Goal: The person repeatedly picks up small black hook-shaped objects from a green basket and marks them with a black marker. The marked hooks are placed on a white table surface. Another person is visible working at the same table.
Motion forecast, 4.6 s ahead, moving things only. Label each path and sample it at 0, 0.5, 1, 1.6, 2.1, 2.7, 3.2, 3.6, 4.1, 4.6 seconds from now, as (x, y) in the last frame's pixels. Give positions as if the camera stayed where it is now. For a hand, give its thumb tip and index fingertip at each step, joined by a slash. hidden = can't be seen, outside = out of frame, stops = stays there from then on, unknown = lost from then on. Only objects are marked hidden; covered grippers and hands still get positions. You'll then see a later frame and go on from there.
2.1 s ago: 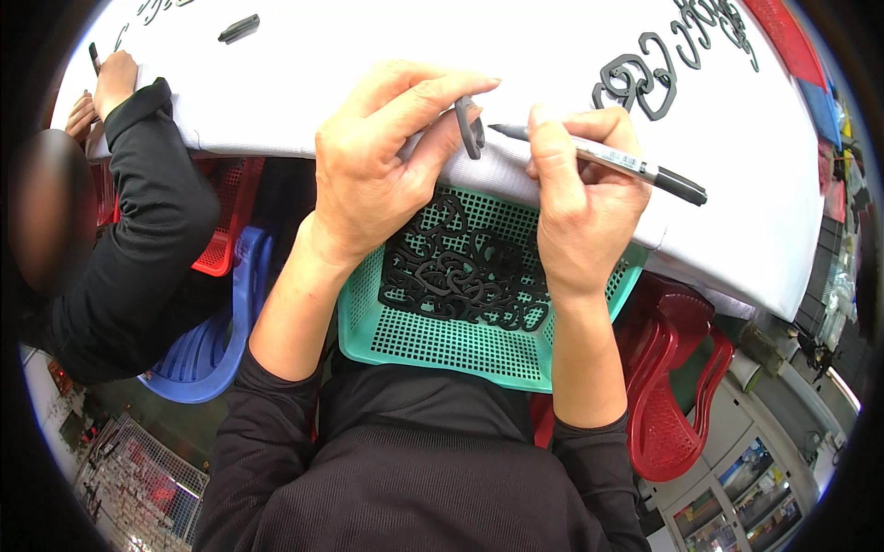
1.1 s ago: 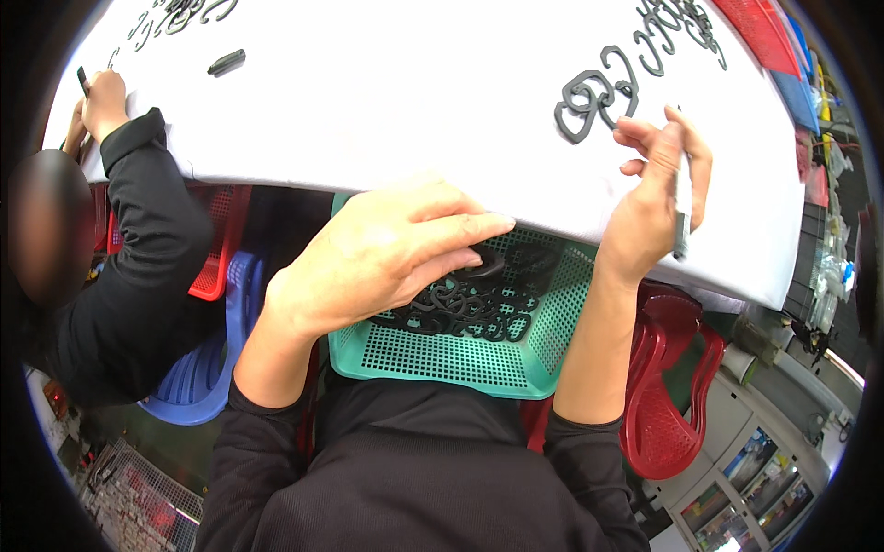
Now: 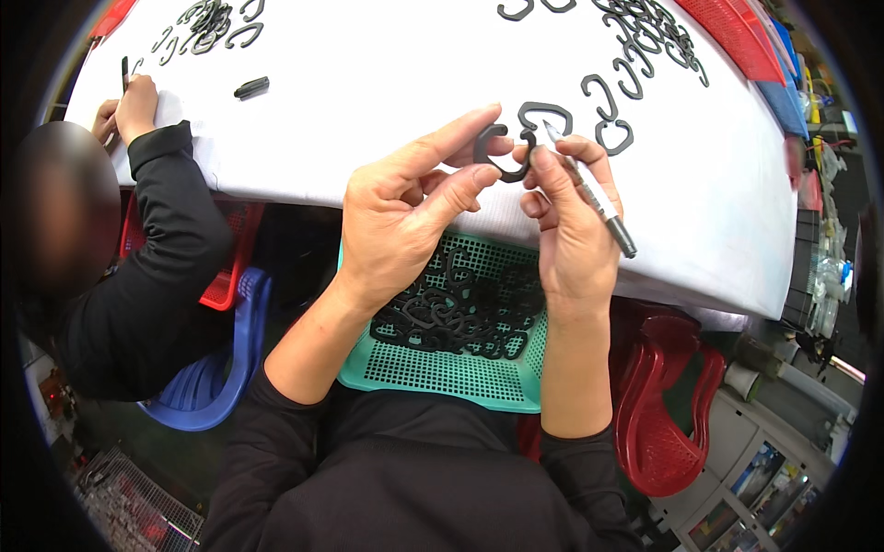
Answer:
black marker pen: (591, 190) (558, 199) (536, 185) (532, 181) (560, 193) (529, 182) (570, 212) (569, 181) (573, 177) (537, 180)
black plastic hook: (504, 152) (440, 150) (441, 149) (440, 149) (430, 175) (426, 181) (432, 179) (459, 171) (440, 142) (446, 139)
left hand: (484, 172)/(483, 110) (430, 141)/(438, 112) (435, 139)/(443, 114) (436, 138)/(441, 115) (408, 159)/(438, 128) (409, 165)/(434, 138) (415, 167)/(442, 129) (425, 156)/(448, 112) (425, 153)/(426, 128) (437, 149)/(431, 122)
right hand: (547, 151)/(553, 142) (508, 163)/(517, 172) (472, 152)/(492, 176) (467, 150)/(486, 171) (501, 160)/(520, 175) (461, 159)/(481, 175) (498, 148)/(506, 151) (491, 145)/(504, 134) (522, 140)/(520, 134) (473, 154)/(492, 163)

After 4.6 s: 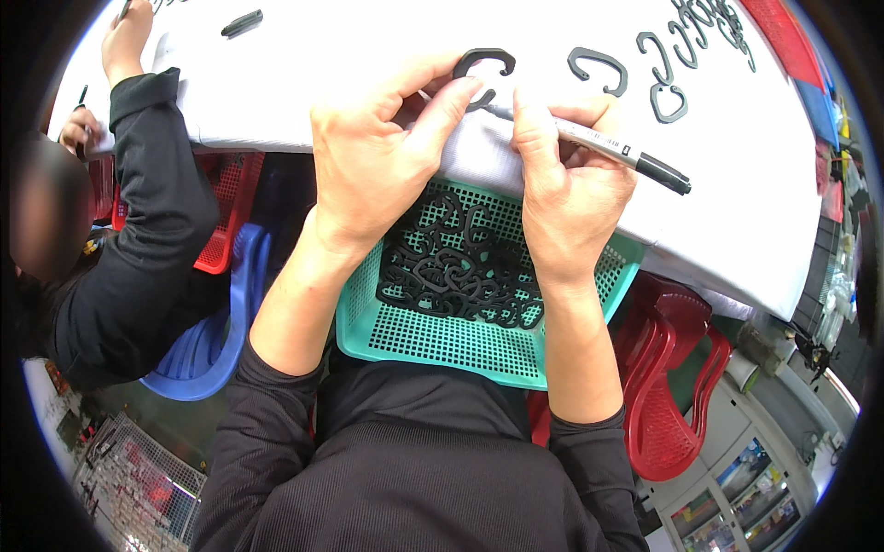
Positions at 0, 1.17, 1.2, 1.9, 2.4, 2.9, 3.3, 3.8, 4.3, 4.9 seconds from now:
black marker pen: (591, 139) (601, 134) (599, 132) (585, 130) (635, 123) (629, 152) (632, 167) (599, 156) (595, 149) (647, 175)
black plastic hook: (483, 77) (461, 107) (460, 108) (455, 113) hidden hidden hidden hidden hidden hidden
black plastic hook: (598, 69) (598, 69) (598, 69) (598, 69) (591, 73) (529, 100) (494, 83) stops
left hand: (467, 90)/(462, 59) (442, 99)/(469, 59) (442, 99)/(469, 60) (440, 103)/(469, 65) (476, 216)/(525, 186) (508, 92)/(510, 63) (486, 80)/(484, 62) (490, 93)/(488, 73) (486, 89)/(484, 67) (474, 84)/(475, 56)
right hand: (515, 98)/(536, 113) (531, 95)/(551, 110) (525, 92)/(545, 108) (518, 101)/(539, 108) (612, 93)/(624, 69) (571, 111)/(575, 94) (593, 113)/(586, 93) (538, 107)/(559, 137) (532, 100)/(553, 130) (597, 111)/(611, 147)

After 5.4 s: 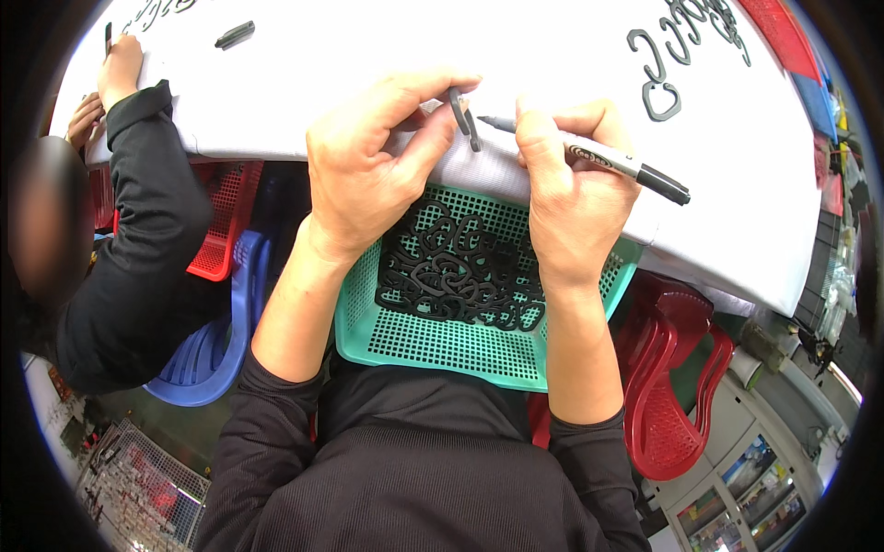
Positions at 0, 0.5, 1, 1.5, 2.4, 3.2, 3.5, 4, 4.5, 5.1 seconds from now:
black marker pen: (587, 152) (581, 149) (599, 165) (636, 143) (579, 144) (623, 161) (582, 132) (577, 128) (733, 172) (679, 161)
black plastic hook: (464, 119) (463, 121) (496, 123) (528, 122) (479, 85) (467, 98) (454, 117) (455, 119) hidden hidden
black plastic hook: (662, 101) (662, 101) (662, 101) (662, 101) (662, 101) (662, 101) (662, 101) (662, 101) (662, 101) (587, 131)
left hand: (444, 108)/(462, 75) (452, 111)/(464, 78) (472, 108)/(504, 72) (480, 123)/(507, 88) (457, 93)/(461, 67) (439, 101)/(459, 65) (441, 107)/(465, 70) (440, 107)/(467, 72) (466, 254)/(530, 215) (507, 146)/(525, 133)
right hand: (517, 112)/(541, 132) (510, 108)/(534, 128) (522, 100)/(541, 87) (578, 90)/(567, 79) (500, 103)/(526, 121) (562, 110)/(580, 131) (514, 101)/(535, 118) (500, 98)/(525, 117) (704, 113)/(714, 110) (615, 127)/(632, 109)

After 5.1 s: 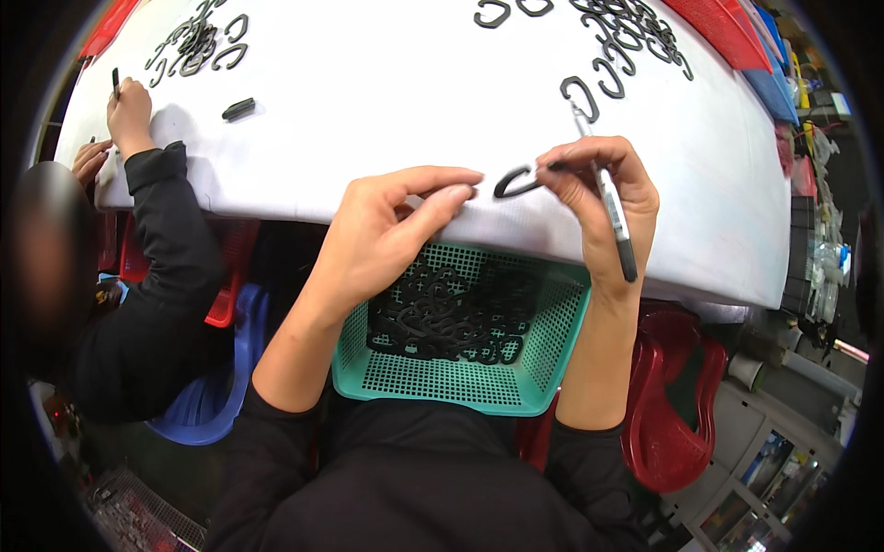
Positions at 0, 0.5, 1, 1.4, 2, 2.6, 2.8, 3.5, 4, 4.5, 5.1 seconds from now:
black marker pen: (606, 190) (571, 181) (556, 177) (531, 188) (518, 177) (552, 192) (547, 190) (513, 182) (517, 185) (534, 190) (546, 180)
black plastic hook: (522, 181) (467, 165) (437, 156) (430, 159) (432, 156) (431, 163) (424, 173) (411, 190) (411, 189) (438, 181) (430, 154)
left hand: (461, 202)/(476, 189) (453, 182)/(459, 177) (427, 153)/(425, 148) (428, 159)/(425, 147) (431, 160)/(423, 152) (413, 166)/(419, 146) (403, 178)/(416, 151) (397, 183)/(414, 148) (397, 183)/(414, 147) (414, 168)/(436, 131) (413, 163)/(418, 144)
right hand: (549, 173)/(560, 155) (494, 182)/(510, 146) (506, 146)/(499, 125) (470, 163)/(493, 184) (457, 154)/(480, 180) (499, 156)/(519, 185) (497, 155)/(517, 182) (452, 161)/(473, 184) (460, 160)/(481, 179) (461, 153)/(482, 135) (497, 149)/(504, 154)

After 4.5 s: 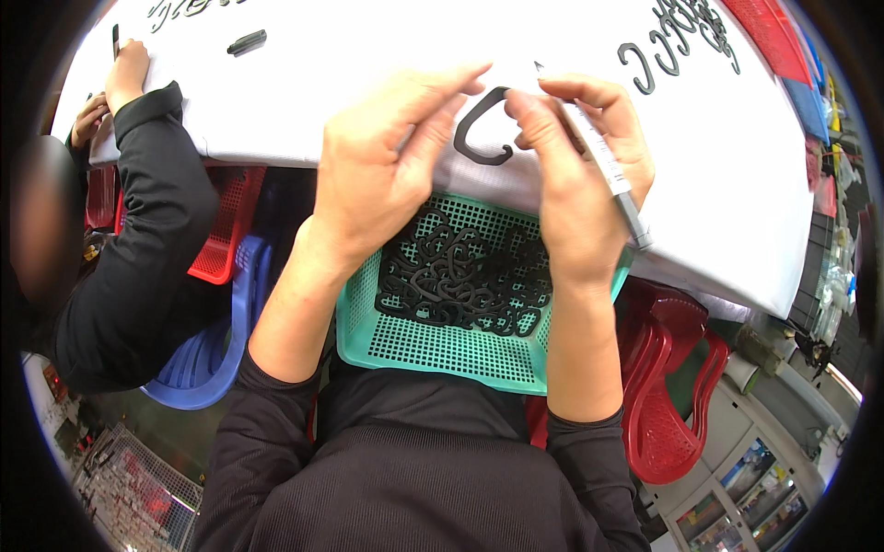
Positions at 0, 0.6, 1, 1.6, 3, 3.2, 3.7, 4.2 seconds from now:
black marker pen: (597, 152) (608, 143) (575, 147) (570, 149) (571, 143) (568, 143) (710, 141) (670, 99)
black plastic hook: (483, 127) (473, 97) (476, 94) (477, 95) (452, 127) (451, 129) hidden hidden
left hand: (455, 110)/(487, 69) (452, 105)/(460, 85) (458, 103)/(461, 81) (459, 105)/(463, 81) (435, 114)/(465, 82) (436, 115)/(465, 83) (464, 268)/(518, 229) (488, 175)/(522, 143)
right hand: (516, 98)/(541, 82) (558, 99)/(562, 107) (505, 110)/(527, 129) (498, 111)/(524, 135) (501, 110)/(524, 133) (499, 109)/(521, 132) (680, 90)/(686, 82) (632, 81)/(658, 64)

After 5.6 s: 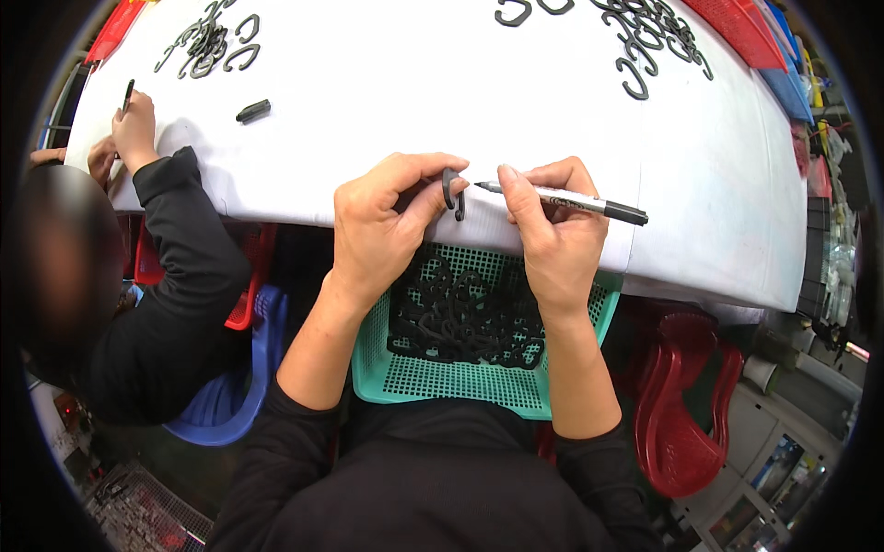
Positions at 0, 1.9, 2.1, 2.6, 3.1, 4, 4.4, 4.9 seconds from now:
black marker pen: (564, 199) (564, 214) (563, 214) (560, 213) (558, 203) (600, 187) (571, 210) (554, 208)
black plastic hook: (453, 193) (484, 162) (486, 162) (487, 163) (497, 188) (501, 152) (479, 160) (478, 152)
left hand: (447, 182)/(457, 161) (463, 173)/(456, 164) (464, 174)/(457, 165) (466, 176)/(459, 167) (471, 191)/(476, 173) (464, 177)/(458, 152) (457, 174)/(451, 157) (454, 165)/(448, 153)
right hand: (504, 172)/(522, 190) (511, 175)/(528, 196) (503, 184)/(526, 197) (501, 183)/(523, 197) (498, 168)/(505, 146) (579, 151)/(567, 151) (528, 177)/(545, 197) (504, 174)/(522, 194)

